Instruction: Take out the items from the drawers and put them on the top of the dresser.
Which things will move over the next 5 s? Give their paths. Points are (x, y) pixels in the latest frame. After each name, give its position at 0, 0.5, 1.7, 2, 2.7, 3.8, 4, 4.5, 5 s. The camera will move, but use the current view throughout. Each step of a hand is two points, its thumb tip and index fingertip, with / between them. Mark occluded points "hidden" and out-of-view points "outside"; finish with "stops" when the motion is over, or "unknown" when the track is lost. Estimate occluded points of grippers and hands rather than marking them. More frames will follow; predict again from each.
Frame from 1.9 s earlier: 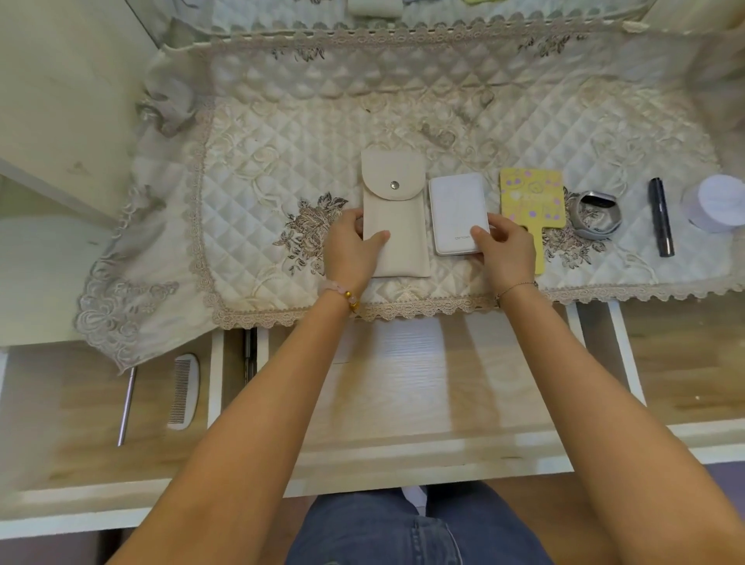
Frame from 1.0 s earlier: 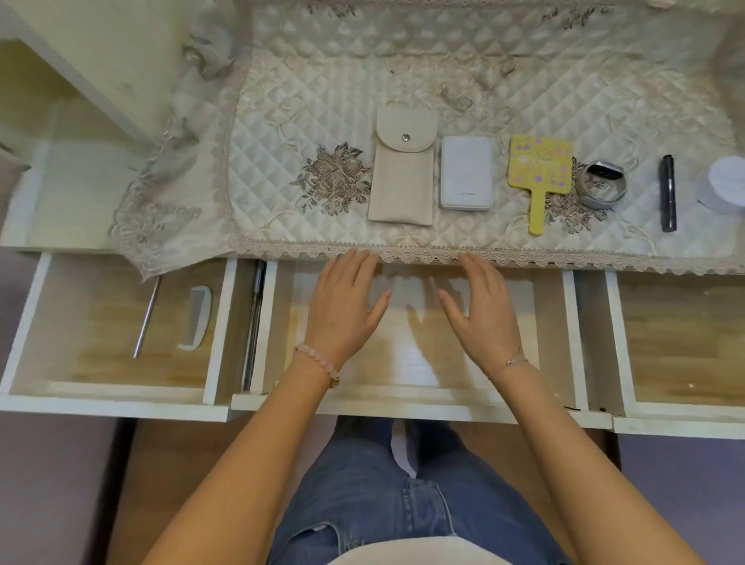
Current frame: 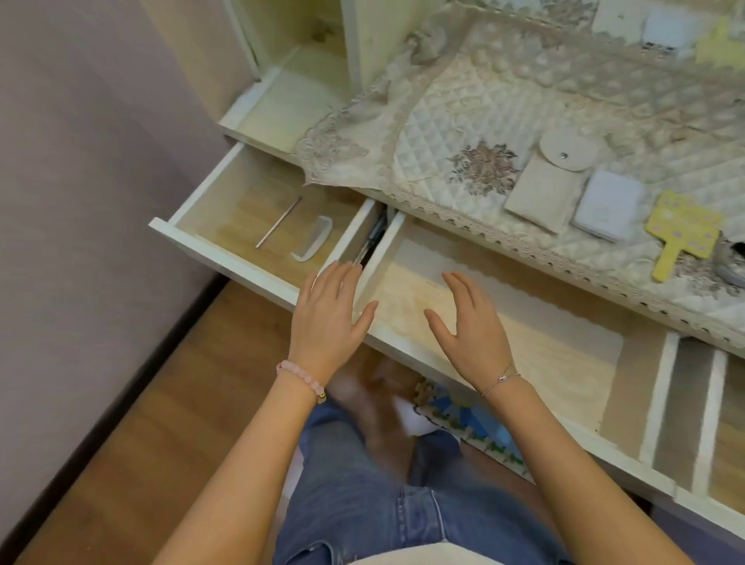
thin silver cosmetic pencil: (278, 221) (278, 221) (278, 221) (278, 221) (283, 216) (252, 170) (269, 167) (374, 160) (420, 136)
cream comb: (313, 239) (313, 239) (313, 239) (316, 238) (317, 243) (299, 211) (316, 212) (423, 195) (466, 155)
left hand: (371, 300)/(354, 268) (227, 278)/(218, 250) (275, 223)/(275, 206) (278, 232)/(275, 221) (268, 230)/(273, 226) (252, 184)/(251, 173) (269, 181)/(267, 169) (369, 174)/(371, 165) (415, 148)/(418, 143)
right hand: (428, 308)/(446, 273) (283, 276)/(307, 245) (295, 234)/(320, 223) (299, 238)/(332, 240) (305, 240)/(321, 247) (294, 223)/(292, 207) (310, 223)/(311, 209) (414, 208)/(420, 195) (466, 160)/(472, 156)

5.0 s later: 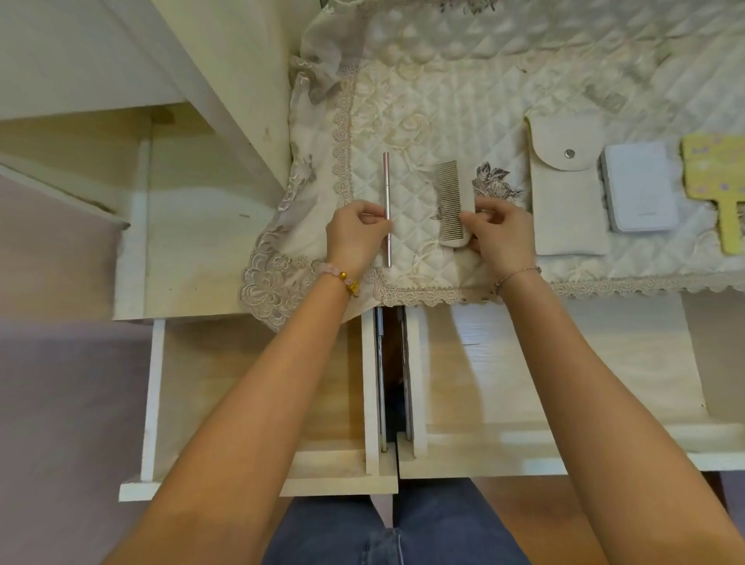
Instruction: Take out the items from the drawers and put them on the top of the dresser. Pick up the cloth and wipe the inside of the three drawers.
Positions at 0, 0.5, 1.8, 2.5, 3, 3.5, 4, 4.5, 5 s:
left hand: (389, 227)/(386, 216) (391, 223)/(384, 217) (359, 337)/(335, 297) (180, 419)/(161, 352) outside outside unknown
right hand: (459, 215)/(462, 204) (458, 209)/(468, 210) (427, 346)/(441, 300) (300, 402)/(323, 338) outside outside unknown

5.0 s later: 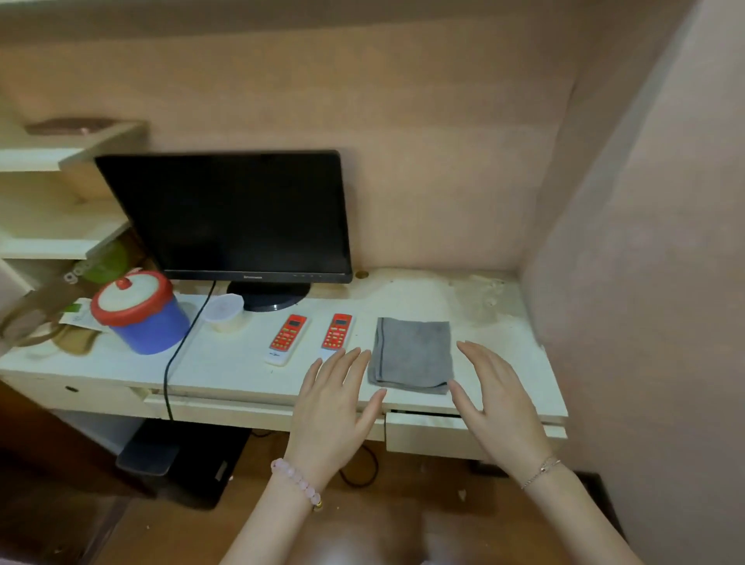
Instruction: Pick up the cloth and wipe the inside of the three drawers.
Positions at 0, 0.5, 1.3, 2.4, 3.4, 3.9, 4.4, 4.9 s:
gray cleaning cloth: (411, 354) (411, 354) (412, 353) (507, 368) hidden hidden hidden hidden
left hand: (381, 389)/(367, 354) (401, 337)/(388, 321) (390, 325)/(382, 318) (456, 330)/(460, 310) unknown
right hand: (450, 381)/(455, 343) (455, 344)/(457, 321) (423, 355)/(428, 359) (526, 356)/(525, 350) unknown

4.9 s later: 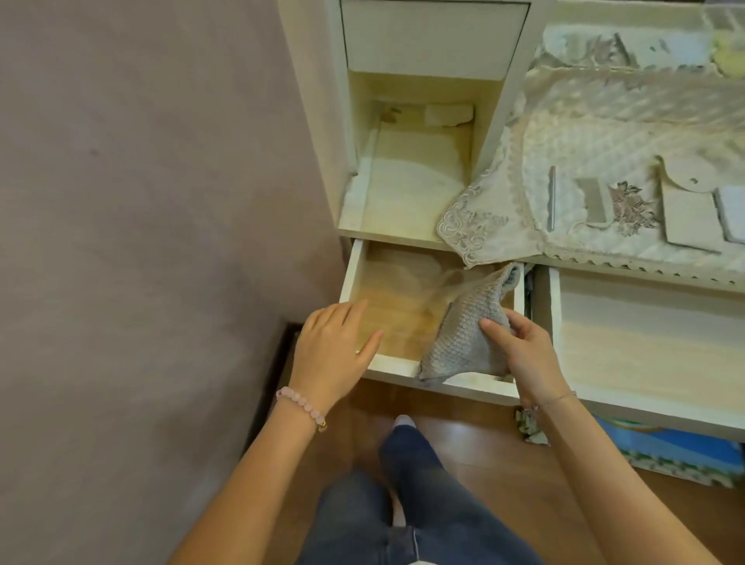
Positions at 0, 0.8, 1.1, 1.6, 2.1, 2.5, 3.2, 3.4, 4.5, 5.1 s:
gray cleaning cloth: (474, 328) (427, 303) (421, 309) (418, 307) (417, 315) (419, 313) (425, 294) (422, 282) (459, 287) (474, 304)
left hand: (377, 331)/(363, 302) (356, 309)/(351, 289) (357, 305)/(353, 284) (359, 301)/(359, 259) (357, 306)/(355, 264) (364, 295)/(357, 253) (358, 283)/(353, 257) (355, 282)/(346, 258) stops
right hand: (482, 319)/(475, 309) (423, 300)/(419, 294) (440, 316)/(459, 305) (405, 319)/(419, 293) (405, 326)/(416, 300) (403, 321)/(417, 295) (413, 290)/(422, 269) (409, 274)/(417, 255) (447, 278)/(456, 261) (461, 294)/(467, 284)

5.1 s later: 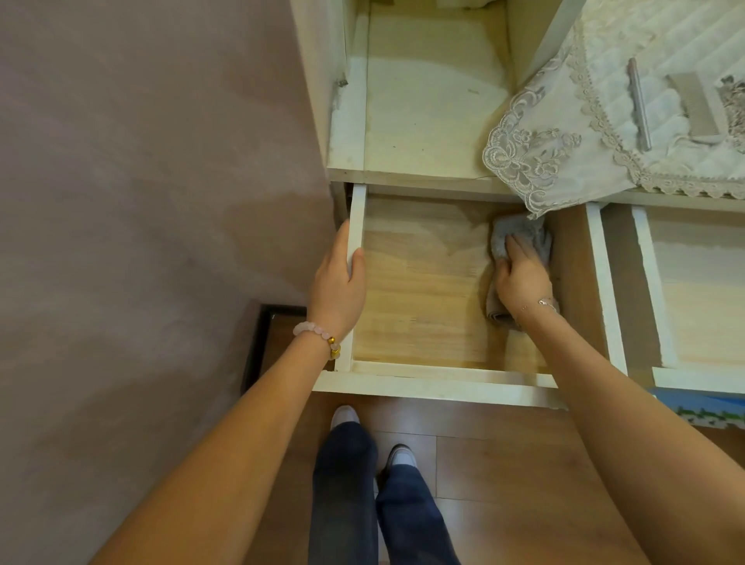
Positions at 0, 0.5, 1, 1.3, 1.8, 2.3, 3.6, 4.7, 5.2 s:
gray cleaning cloth: (519, 267) (399, 261) (480, 270) (523, 283) (400, 300) (516, 307) (442, 332) (475, 266) (475, 281)
right hand: (503, 254)/(507, 239) (380, 257)/(377, 233) (469, 279)/(464, 250) (513, 278)/(508, 257) (395, 303)/(370, 281) (513, 311)/(490, 294) (444, 351)/(421, 346) (459, 282)/(462, 249) (475, 275)/(477, 248)

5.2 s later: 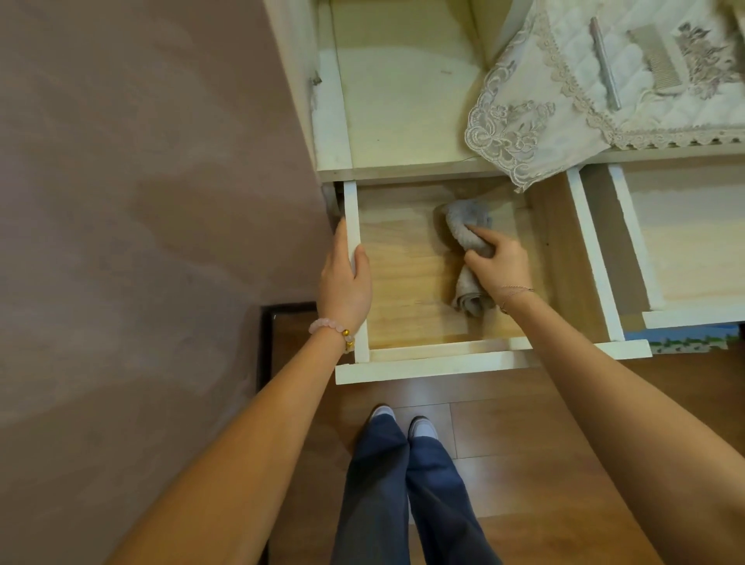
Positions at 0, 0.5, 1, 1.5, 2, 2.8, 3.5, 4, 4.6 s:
gray cleaning cloth: (471, 256) (553, 285) outside outside (740, 234) (723, 231) (648, 228) (628, 228) (628, 232)
left hand: (358, 244)/(342, 215) (415, 275)/(399, 237) (644, 289)/(618, 251) (664, 242)/(622, 210) (628, 201)/(596, 190) (630, 231)/(608, 228) (633, 252)/(633, 252) (629, 223)/(630, 236) (629, 225)/(623, 236)
right hand: (471, 252)/(468, 225) (552, 273)/(555, 241) outside outside outside/(731, 201) (727, 222)/(711, 199) (645, 236)/(633, 208) (621, 225)/(605, 202) (623, 231)/(606, 208)

